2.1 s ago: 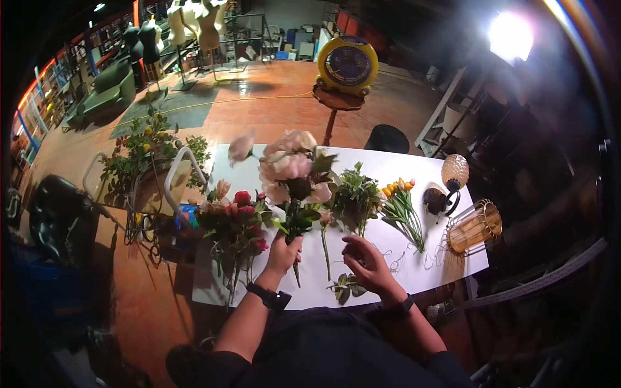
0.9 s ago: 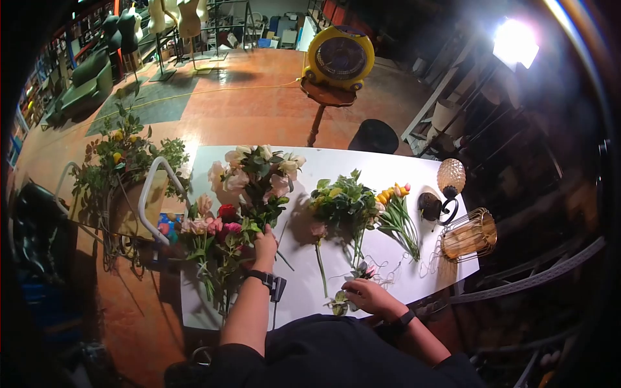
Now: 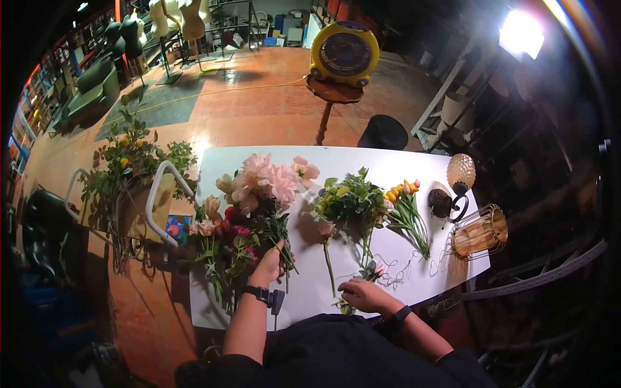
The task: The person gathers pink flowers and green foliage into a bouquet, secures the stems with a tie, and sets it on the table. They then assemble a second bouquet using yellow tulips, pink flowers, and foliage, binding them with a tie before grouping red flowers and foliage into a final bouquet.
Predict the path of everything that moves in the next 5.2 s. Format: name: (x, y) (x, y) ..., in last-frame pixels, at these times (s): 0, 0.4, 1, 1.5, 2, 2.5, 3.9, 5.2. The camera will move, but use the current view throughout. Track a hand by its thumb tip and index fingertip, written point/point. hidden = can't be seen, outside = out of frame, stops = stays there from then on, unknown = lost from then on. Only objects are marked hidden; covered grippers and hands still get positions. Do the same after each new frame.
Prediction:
peach tulip and pink rose bouquet: (208, 241) (208, 241) (208, 241) (207, 244) (196, 238) (239, 233) (295, 230) (390, 322)
left hand: (281, 239)/(289, 248) (279, 259)/(273, 253) (280, 257)/(276, 253) (213, 272)/(204, 271) (206, 269)/(204, 265) (251, 287)/(249, 277) (287, 286)/(287, 282) (335, 325)/(345, 322)
right hand: (344, 297)/(341, 290) (340, 306)/(337, 298) (345, 318)/(344, 312) (362, 304)/(361, 297) (359, 307)/(358, 301) (322, 297)/(317, 276) (366, 306)/(369, 304) (331, 250)/(327, 250)

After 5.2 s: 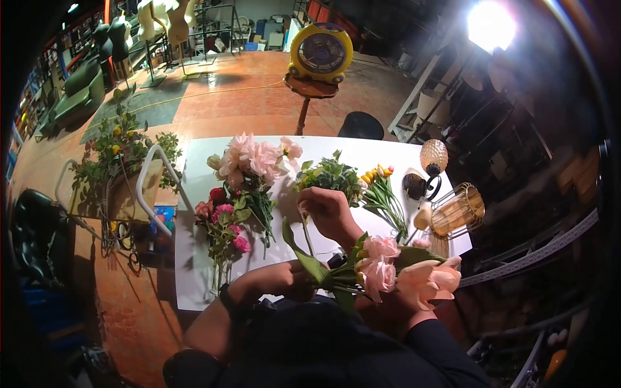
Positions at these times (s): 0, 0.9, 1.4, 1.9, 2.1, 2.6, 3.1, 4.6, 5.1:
peach tulip and pink rose bouquet: (369, 273) (318, 198) (317, 197) (299, 181) (295, 177) (287, 174) (343, 202) (372, 239) (369, 240)
white ribbon tie: hidden (291, 219) (292, 226) (286, 221) (291, 224) (287, 233) hidden hidden hidden
left hand: (314, 275)/(325, 276) (282, 226)/(286, 209) (283, 226)/(286, 216) (277, 211)/(280, 214) (278, 215)/(282, 214) (274, 214)/(280, 209) (301, 239)/(312, 241) (332, 285)/(342, 270) (333, 250)/(348, 259)
right hand: (306, 204)/(302, 203) (295, 265)/(283, 254) (295, 242)/(298, 237) (304, 241)/(303, 244) (312, 240)/(309, 244) (318, 255)/(313, 255) (334, 238)/(321, 227) (310, 225)/(311, 224) (303, 230)/(300, 220)

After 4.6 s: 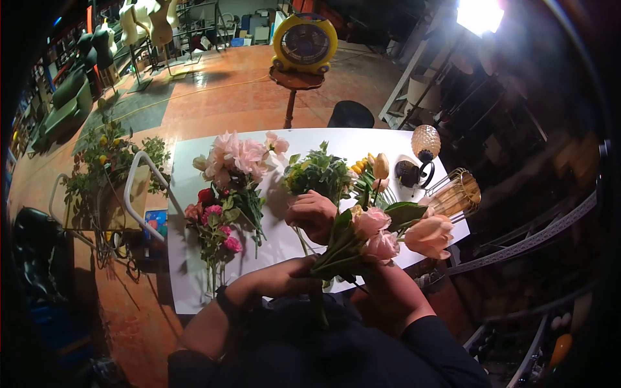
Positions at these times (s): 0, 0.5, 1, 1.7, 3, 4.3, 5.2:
peach tulip and pink rose bouquet: (361, 236) (357, 236) (294, 188) (305, 197) (318, 204) (316, 197) (321, 196)
left hand: (320, 285)/(332, 268) (319, 250)/(337, 257) (273, 222)/(292, 225) (279, 236)/(285, 217) (296, 252)/(297, 232) (293, 241)/(292, 235) (296, 242)/(292, 234)
right hand: (295, 224)/(295, 223) (288, 230)/(283, 220) (310, 240)/(298, 232) (316, 239)/(299, 222) (305, 255)/(297, 235) (319, 217)/(328, 210) (319, 216)/(313, 199)

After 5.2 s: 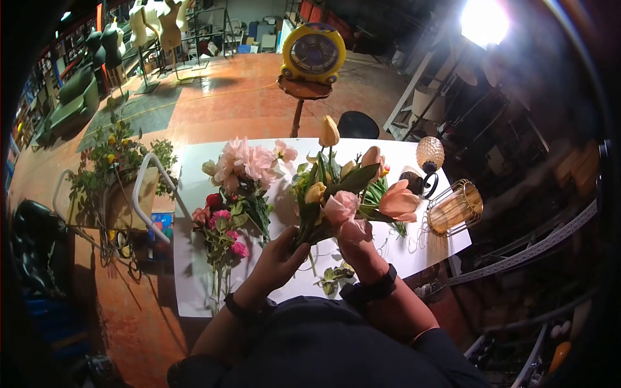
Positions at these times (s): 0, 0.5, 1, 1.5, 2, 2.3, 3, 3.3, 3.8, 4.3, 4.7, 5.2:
peach tulip and pink rose bouquet: (332, 204) (327, 213) (304, 196) (297, 191) (276, 190) (284, 192) (376, 236) (357, 227) (329, 203) (311, 193) (300, 186) (299, 175)
white ribbon tie: hidden hidden hidden hidden (299, 250) (301, 244) (299, 251) (298, 254) (297, 259) (287, 233) (279, 224) (282, 228)
left hand: (307, 247)/(303, 239) (301, 251)/(297, 244) (291, 237)/(292, 235) (278, 228)/(287, 229) (257, 224)/(274, 229) (266, 243)/(279, 230) (324, 273)/(332, 257) (311, 256)/(328, 260) (316, 259)/(317, 245) (276, 218)/(281, 214) (265, 214)/(268, 204) (277, 231)/(275, 216)
right hand: (331, 222)/(324, 207) (329, 229)/(321, 218) (335, 231)/(329, 216) (308, 266)/(305, 256) (340, 266)/(353, 258) (354, 246)/(355, 244) (341, 229)/(334, 218) (338, 206)/(328, 208) (304, 235)/(291, 207) (308, 245)/(308, 213) (308, 243)/(311, 212) (305, 241)/(302, 240)

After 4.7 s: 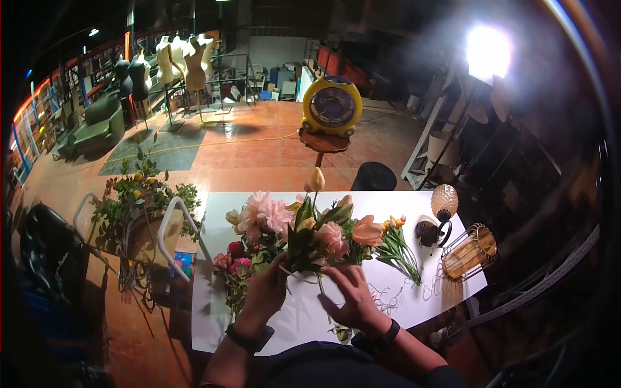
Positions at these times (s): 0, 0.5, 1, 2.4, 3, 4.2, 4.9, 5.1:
peach tulip and pink rose bouquet: (318, 242) (318, 233) (322, 228) (341, 254) (328, 247) (326, 239) (331, 244) (340, 250)
white ribbon tie: (299, 276) (301, 280) (309, 281) (323, 294) (313, 290) (308, 304) (315, 301) (309, 305)
left hand: (286, 267)/(288, 258) (296, 282)/(295, 269) (302, 282)/(299, 272) (305, 293)/(304, 275) (299, 284)/(299, 274) (299, 280)/(319, 276) (319, 302)/(310, 277) (313, 291)/(323, 282)
right hand: (324, 294)/(327, 267) (321, 292)/(319, 291) (334, 294)/(331, 294) (342, 305)/(343, 288) (336, 301)/(334, 300) (330, 330)/(318, 322) (333, 311)/(321, 302) (329, 309)/(322, 299)

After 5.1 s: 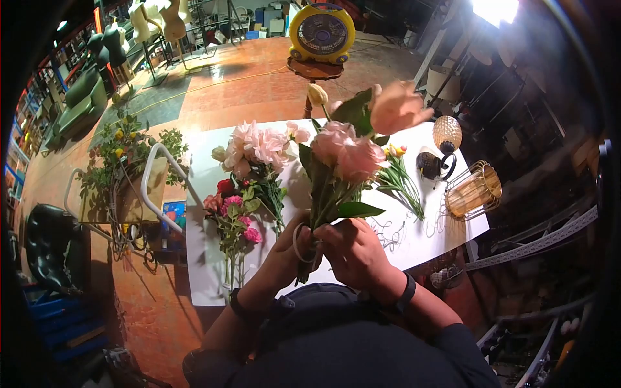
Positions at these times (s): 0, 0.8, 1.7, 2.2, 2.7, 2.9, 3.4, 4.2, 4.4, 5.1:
peach tulip and pink rose bouquet: (336, 175) (342, 178) (342, 175) (343, 178) (323, 174) (340, 182) (341, 185) (348, 186) (358, 192) (355, 184)
white ribbon tie: (301, 244) (308, 245) (307, 244) (305, 243) (320, 231) (317, 235) (315, 238) (321, 245) (330, 252) (327, 253)
left hand: (305, 227)/(318, 215) (310, 228)/(326, 224) (324, 253)/(322, 228) (319, 246)/(323, 233) (294, 225)/(314, 223) (304, 231)/(322, 224) (308, 244)/(321, 234) (326, 250)/(325, 235) (326, 262)/(325, 245) (326, 243)/(321, 227)
right hand: (325, 249)/(316, 236) (329, 247)/(326, 234) (338, 242)/(329, 239) (336, 244)/(326, 241) (369, 233)/(358, 223) (380, 221)/(369, 212) (384, 222)/(372, 217) (372, 265)/(360, 268) (392, 258)/(386, 260) (362, 311)/(359, 297)

